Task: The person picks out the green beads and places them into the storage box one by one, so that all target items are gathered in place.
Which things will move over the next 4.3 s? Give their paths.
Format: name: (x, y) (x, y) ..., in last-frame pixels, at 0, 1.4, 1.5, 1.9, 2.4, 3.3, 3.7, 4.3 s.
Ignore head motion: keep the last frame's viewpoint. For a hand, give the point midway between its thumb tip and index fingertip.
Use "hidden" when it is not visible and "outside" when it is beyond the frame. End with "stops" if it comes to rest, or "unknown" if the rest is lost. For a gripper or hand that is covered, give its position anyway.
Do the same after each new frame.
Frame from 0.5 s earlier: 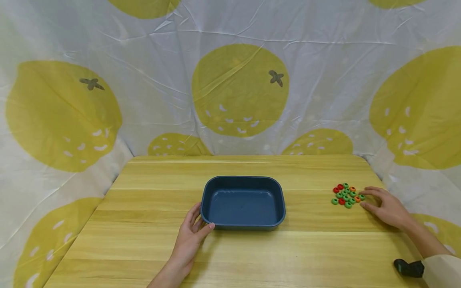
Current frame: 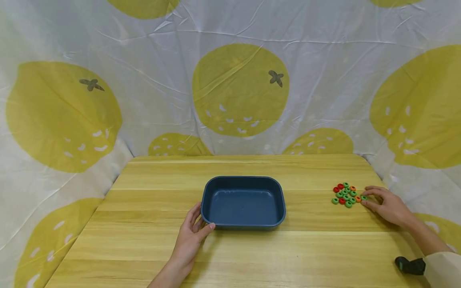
green bead: (364, 198) (342, 183) (338, 182) (321, 178) (304, 174) (271, 171) (254, 171) (232, 178)
right hand: (358, 200) (336, 184) (332, 183) (316, 180) (298, 176) (265, 173) (248, 174) (226, 181)

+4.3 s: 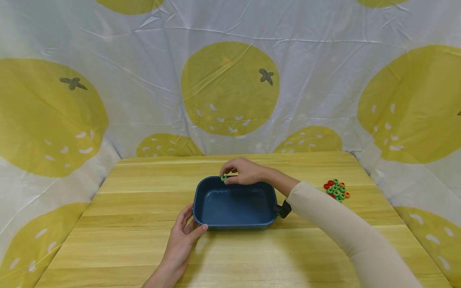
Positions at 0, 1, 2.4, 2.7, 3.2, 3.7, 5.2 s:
green bead: (224, 178) (218, 202) stops
right hand: (218, 181) (214, 183) (264, 175) (277, 175) (299, 175) (319, 180) (338, 196)

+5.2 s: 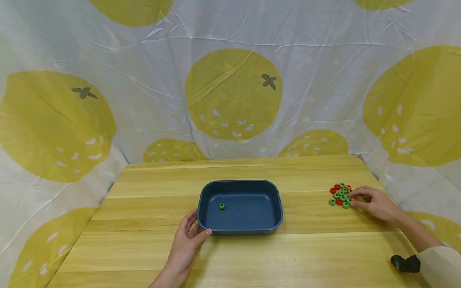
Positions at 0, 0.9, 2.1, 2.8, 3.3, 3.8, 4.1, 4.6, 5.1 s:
green bead: (349, 201) (350, 198) (334, 185) (311, 181) (299, 178) (288, 177) (280, 175) (261, 173) (241, 177)
right hand: (345, 200) (345, 198) (329, 186) (306, 183) (293, 180) (283, 179) (275, 177) (256, 176) (234, 179)

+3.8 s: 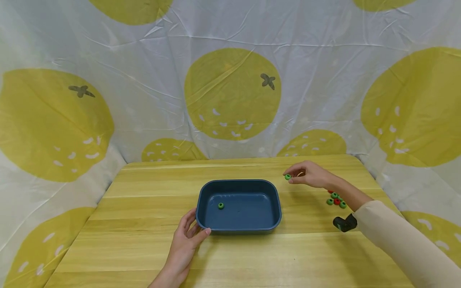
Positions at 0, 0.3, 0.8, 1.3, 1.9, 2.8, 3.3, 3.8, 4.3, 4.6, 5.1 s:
green bead: (287, 177) (279, 174) (260, 173) (241, 176) (225, 184) (227, 199) stops
right hand: (282, 179) (273, 177) (255, 175) (234, 179) (218, 186) (229, 183) (244, 180) (261, 180) (282, 179) (295, 180) (318, 185)

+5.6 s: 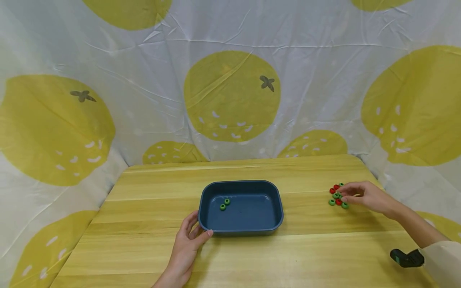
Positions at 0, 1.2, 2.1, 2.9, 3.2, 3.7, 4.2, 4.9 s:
green bead: (345, 206) (344, 207) (340, 201) (319, 190) (307, 188) (290, 180) (268, 175) (236, 179)
right hand: (337, 196) (340, 210) (337, 203) (315, 193) (304, 190) (286, 183) (263, 178) (231, 181)

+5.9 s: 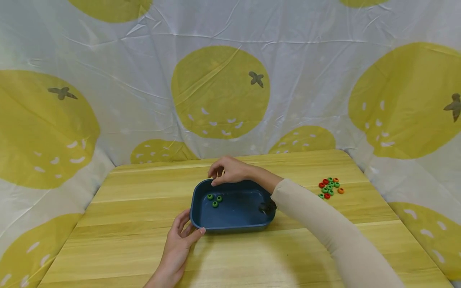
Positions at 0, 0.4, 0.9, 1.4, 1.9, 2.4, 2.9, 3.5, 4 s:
right hand: (205, 183) (213, 181) (228, 175) (245, 173) (264, 173) (285, 174) (309, 180) (328, 184) (330, 188)

